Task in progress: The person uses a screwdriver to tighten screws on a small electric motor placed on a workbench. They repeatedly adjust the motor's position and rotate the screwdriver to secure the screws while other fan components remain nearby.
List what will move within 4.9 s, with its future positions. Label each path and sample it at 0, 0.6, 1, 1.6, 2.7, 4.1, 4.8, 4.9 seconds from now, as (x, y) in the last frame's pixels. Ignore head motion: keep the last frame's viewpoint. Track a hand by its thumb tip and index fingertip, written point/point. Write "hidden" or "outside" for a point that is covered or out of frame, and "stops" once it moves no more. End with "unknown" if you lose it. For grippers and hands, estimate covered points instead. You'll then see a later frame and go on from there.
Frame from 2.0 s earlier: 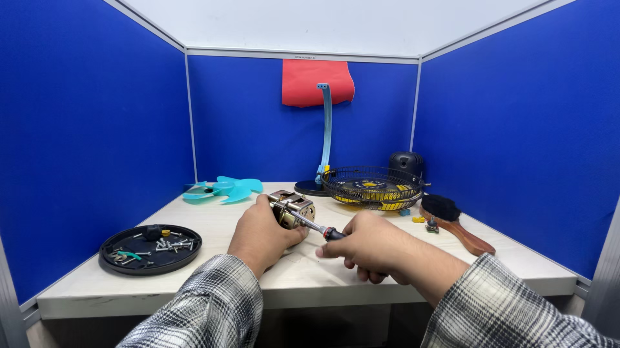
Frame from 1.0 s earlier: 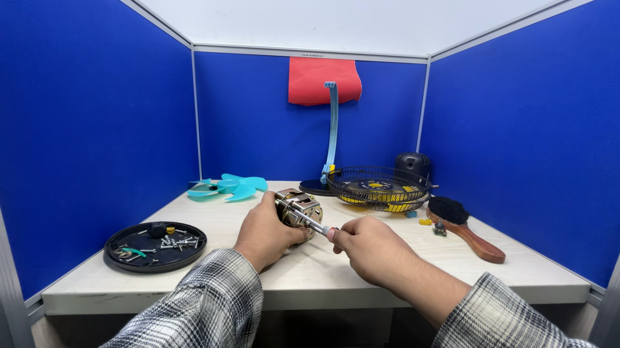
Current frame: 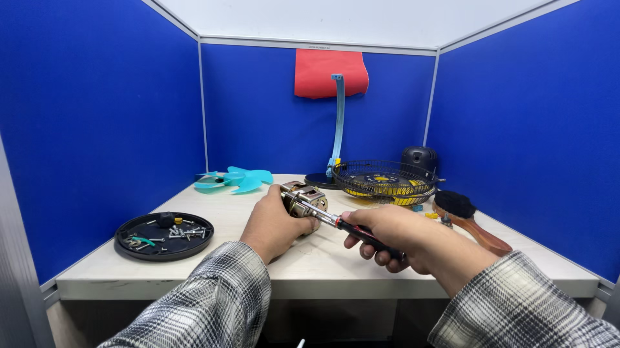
black and red screwdriver: (344, 225) (366, 201) (352, 221) (349, 221) (348, 220) hidden hidden hidden
long silver screw: hidden hidden hidden hidden (279, 169) (333, 228) (335, 235) (335, 236)
left hand: (317, 224)/(292, 202) (322, 221)/(284, 209) (330, 220)/(281, 210) (219, 198)/(214, 202) (271, 166)/(276, 165) (330, 227)/(328, 218) (333, 236)/(329, 223) (333, 236)/(328, 223)
right hand: (348, 215)/(354, 245) (361, 207)/(375, 215) (349, 228)/(366, 229) (354, 229)/(356, 216) (346, 201)/(351, 201) (337, 227)/(335, 238) (338, 238)/(340, 242) (339, 242)/(341, 241)

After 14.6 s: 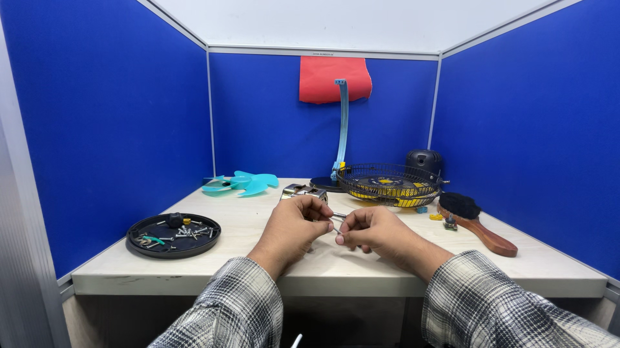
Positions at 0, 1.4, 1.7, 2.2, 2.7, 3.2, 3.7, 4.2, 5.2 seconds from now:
small metal electric motor: (303, 191) (303, 191) (303, 191) (303, 191) (303, 191) (303, 191) (301, 208) (302, 209) (317, 218)
long silver screw: (337, 231) (338, 229) (337, 229) (338, 229) (337, 228) (350, 207) hidden hidden (339, 195)
left hand: (332, 226)/(330, 218) (333, 223)/(328, 211) (333, 223)/(328, 211) (332, 222)/(329, 212) (333, 223)/(329, 212) (296, 195)/(295, 194) (273, 204)/(272, 199) (274, 202)/(269, 195) (288, 181)/(284, 175)
right hand: (340, 240)/(345, 239) (340, 239)/(346, 238) (342, 232)/(340, 239) (339, 237)/(345, 238) (340, 233)/(339, 238) (353, 212)/(352, 217) (339, 213)/(341, 225) (342, 208)/(328, 211) (352, 193)/(348, 203)

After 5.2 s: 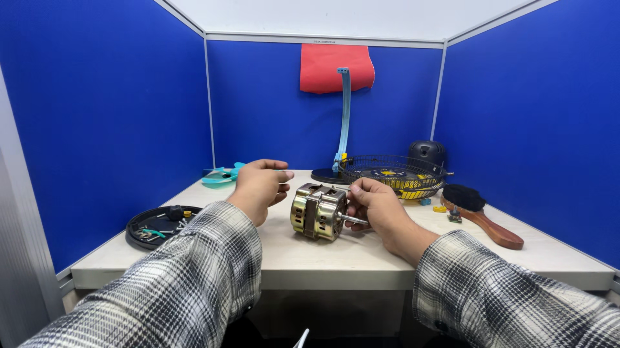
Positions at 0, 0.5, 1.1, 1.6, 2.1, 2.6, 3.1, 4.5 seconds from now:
left hand: (289, 174)/(286, 168) (313, 177)/(313, 176) (323, 185)/(319, 174) (320, 181)/(319, 171) (316, 178)/(322, 179) (322, 179)/(325, 177) (339, 186)/(338, 172) (326, 197)/(327, 184)
right hand: (355, 186)/(350, 197) (348, 188)/(346, 198) (343, 193)/(340, 200) (342, 198)/(325, 197) (340, 197)/(329, 198) (341, 198)/(332, 198) (346, 187)/(341, 195) (337, 189)/(337, 197)

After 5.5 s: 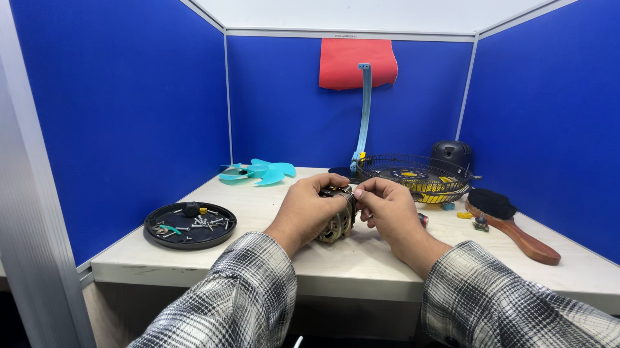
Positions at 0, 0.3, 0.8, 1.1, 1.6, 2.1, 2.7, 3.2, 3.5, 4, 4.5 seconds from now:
right hand: (357, 191)/(355, 195) (354, 191)/(352, 195) (357, 191)/(359, 198) (364, 187)/(359, 197) (357, 189)/(358, 200) (359, 194)/(360, 200) (356, 191)/(361, 202) (359, 186)/(362, 203) stops

